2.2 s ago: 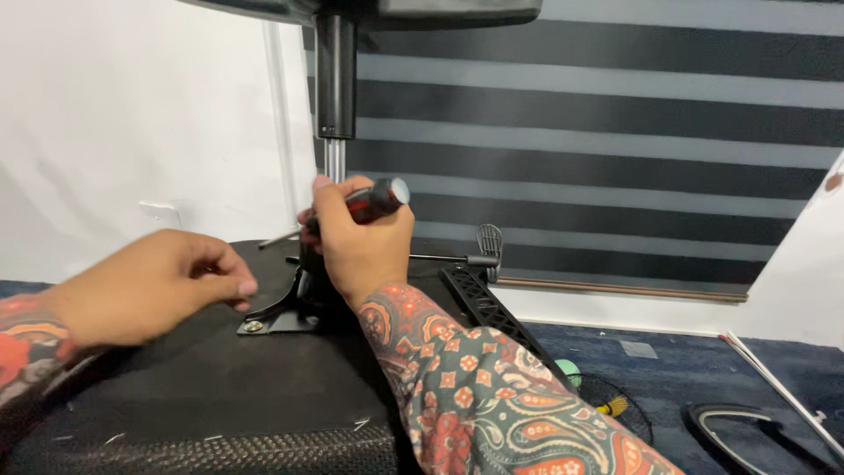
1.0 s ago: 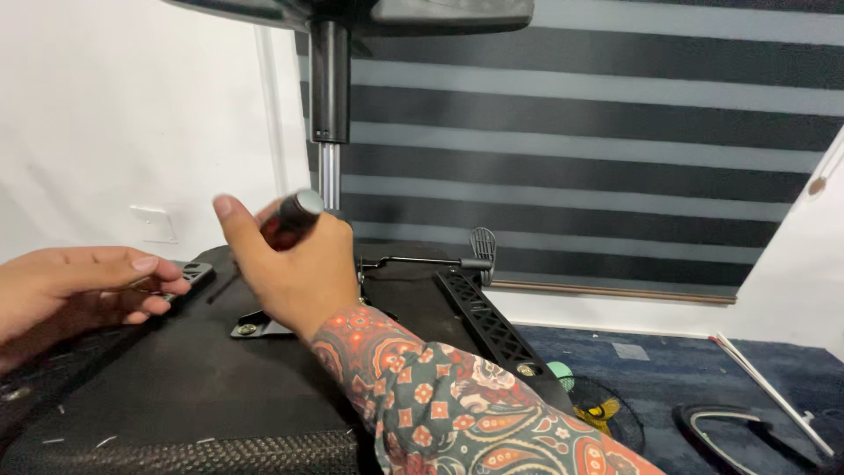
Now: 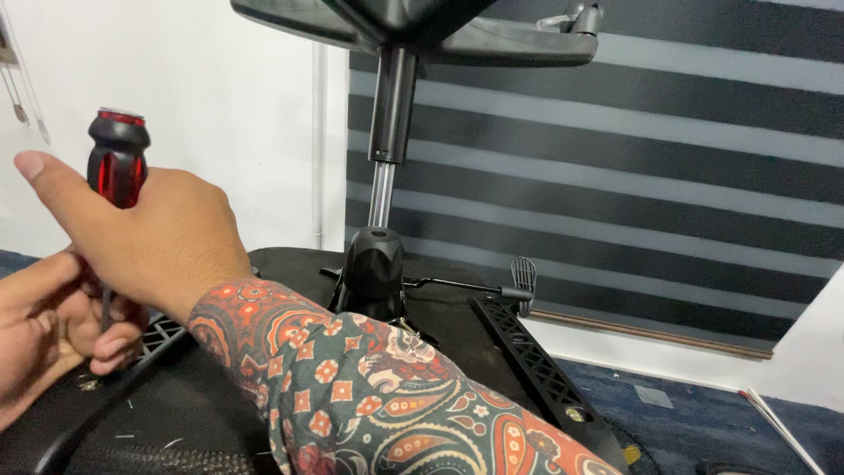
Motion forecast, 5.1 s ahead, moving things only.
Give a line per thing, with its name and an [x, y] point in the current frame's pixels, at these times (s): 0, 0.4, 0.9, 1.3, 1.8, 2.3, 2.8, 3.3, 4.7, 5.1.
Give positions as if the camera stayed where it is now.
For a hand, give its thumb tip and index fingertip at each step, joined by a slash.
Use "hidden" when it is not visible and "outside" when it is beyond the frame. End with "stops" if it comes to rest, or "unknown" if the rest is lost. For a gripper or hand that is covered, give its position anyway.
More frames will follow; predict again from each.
red and black screwdriver: [113, 218] [118, 222] [120, 214] [133, 217] [209, 202] [395, 209] [445, 231] [468, 239] [442, 244] [447, 247]
left hand: [77, 254]/[131, 281] [62, 258]/[109, 305] [86, 248]/[100, 316] [84, 250]/[156, 288] [169, 232]/[199, 272] [371, 267]/[377, 279] [409, 314]/[410, 313] [400, 355]/[412, 330] [355, 313]/[335, 286] [357, 316]/[343, 290]
right hand: [28, 164]/[109, 206] [17, 158]/[114, 194] [32, 162]/[143, 175] [77, 138]/[148, 155] [167, 130]/[218, 147] [372, 141]/[376, 169] [435, 167]/[431, 198] [476, 162]/[458, 196] [441, 172]/[440, 201] [447, 166]/[444, 199]

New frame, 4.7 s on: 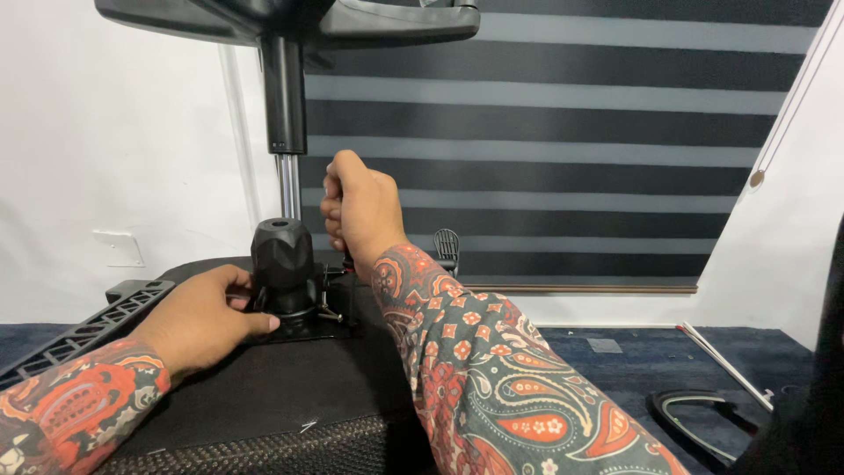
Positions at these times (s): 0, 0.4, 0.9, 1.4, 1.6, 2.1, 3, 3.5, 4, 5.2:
red and black screwdriver: [347, 237] [353, 240] [368, 241] [432, 223] [441, 213] [439, 237] [437, 238] [442, 230] [439, 238] [438, 237]
left hand: [276, 321]/[254, 296] [277, 324]/[262, 299] [274, 320]/[263, 299] [273, 304]/[256, 291] [274, 308]/[257, 292] [274, 314]/[251, 298] [278, 313]/[251, 291] [296, 351]/[263, 300] [298, 347]/[252, 299] [304, 340]/[267, 287]
right hand: [334, 164]/[338, 194] [341, 158]/[343, 192] [372, 156]/[369, 193] [424, 127]/[426, 167] [438, 124]/[437, 165] [440, 163]/[438, 197] [440, 164]/[436, 197] [442, 147]/[438, 183] [447, 161]/[442, 200] [447, 161]/[445, 195]

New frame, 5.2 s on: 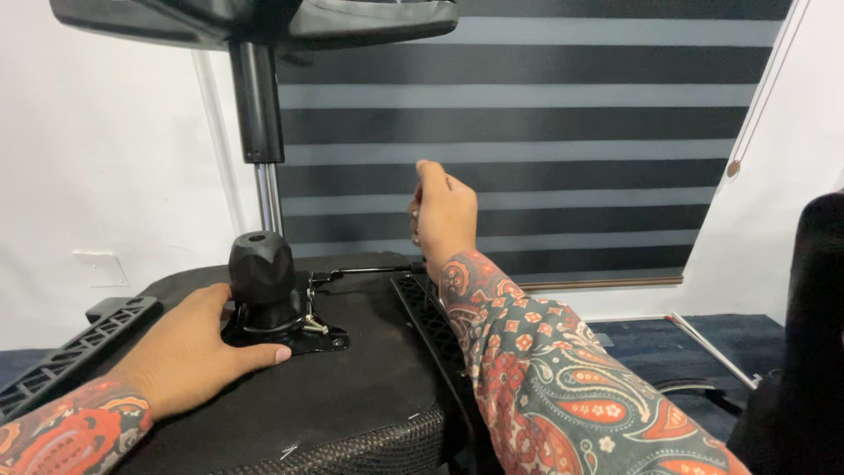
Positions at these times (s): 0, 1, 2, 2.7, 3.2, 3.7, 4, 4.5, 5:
red and black screwdriver: [421, 237] [427, 241] [412, 232] [410, 229] [399, 228] [378, 216] [404, 207] [306, 246] [293, 285]
left hand: [290, 347]/[250, 296] [281, 348]/[238, 252] [265, 266]/[254, 266] [264, 273]/[238, 276] [264, 275]/[239, 284] [267, 270]/[251, 272] [255, 268]/[230, 270] [244, 282]/[189, 265] [288, 319]/[276, 309]
right hand: [426, 161]/[425, 195] [429, 156]/[426, 193] [412, 153]/[408, 194] [412, 155]/[411, 189] [400, 164]/[401, 199] [377, 149]/[377, 189] [442, 112]/[422, 151] [297, 290]/[304, 291] [305, 328]/[324, 322]

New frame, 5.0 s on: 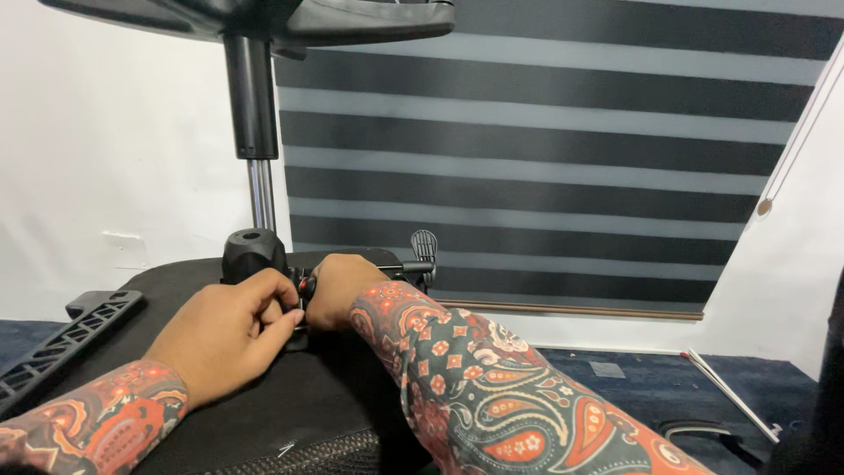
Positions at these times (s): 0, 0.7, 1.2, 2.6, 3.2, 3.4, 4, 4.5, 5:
red and black screwdriver: [307, 284] [306, 277] [391, 233] [426, 263] [427, 265] [428, 266] [446, 223] stops
left hand: [300, 318]/[289, 307] [305, 327]/[313, 319] [314, 316]/[303, 306] [311, 325]/[297, 324] stops
right hand: [316, 327]/[335, 323] [305, 327]/[326, 319] [365, 268]/[382, 278] [409, 302]/[429, 294] [414, 300]/[436, 295] [408, 297]/[435, 294] [462, 141]/[450, 159] [464, 144]/[452, 165] [458, 141]/[445, 165]

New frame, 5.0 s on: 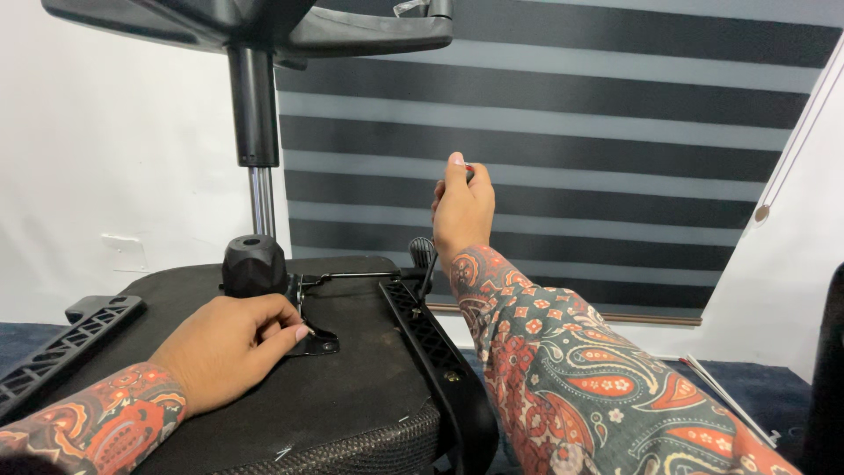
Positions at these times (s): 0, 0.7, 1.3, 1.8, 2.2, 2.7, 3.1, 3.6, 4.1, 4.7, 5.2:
red and black screwdriver: [442, 235] [437, 225] [435, 221] [431, 224] [438, 230] [428, 231] [423, 229] [418, 228] [437, 233] [447, 236] [434, 233]
right hand: [456, 152]/[443, 175] [450, 148]/[437, 175] [420, 190]/[438, 179] [412, 217]/[425, 204] [415, 233]/[420, 229] [409, 263]/[417, 260] [407, 264]/[412, 279] [401, 283]/[423, 285] [415, 273]/[411, 289] [410, 268]/[409, 283] [404, 281]/[428, 297]

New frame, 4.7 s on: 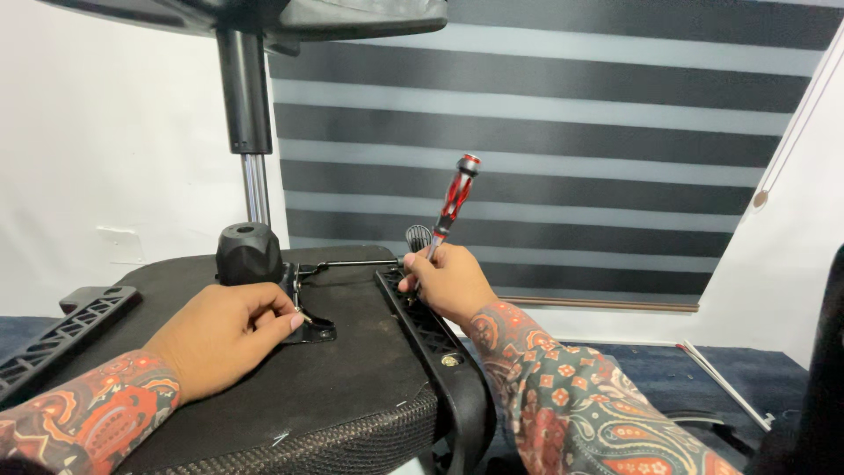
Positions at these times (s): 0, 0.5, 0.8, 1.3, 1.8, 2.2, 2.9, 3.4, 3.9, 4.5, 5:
red and black screwdriver: [444, 224] [431, 221] [437, 224] [410, 220] [410, 221] [438, 225] [433, 240] [439, 240] [450, 235] [425, 229] [431, 231]
left hand: [303, 323]/[290, 326] [303, 323]/[288, 331] [302, 324]/[291, 330] [303, 323]/[291, 328] [300, 314]/[281, 328] [259, 265]/[230, 296] [257, 273]/[247, 245] stops
right hand: [407, 257]/[406, 271] [401, 270]/[426, 286] [406, 261]/[401, 266] [394, 267]/[414, 281] [404, 270]/[413, 276] [407, 273]/[419, 275] [404, 283]/[411, 305] [403, 288]/[415, 315] [413, 281]/[422, 304] [401, 278]/[422, 305] [410, 280]/[411, 279]

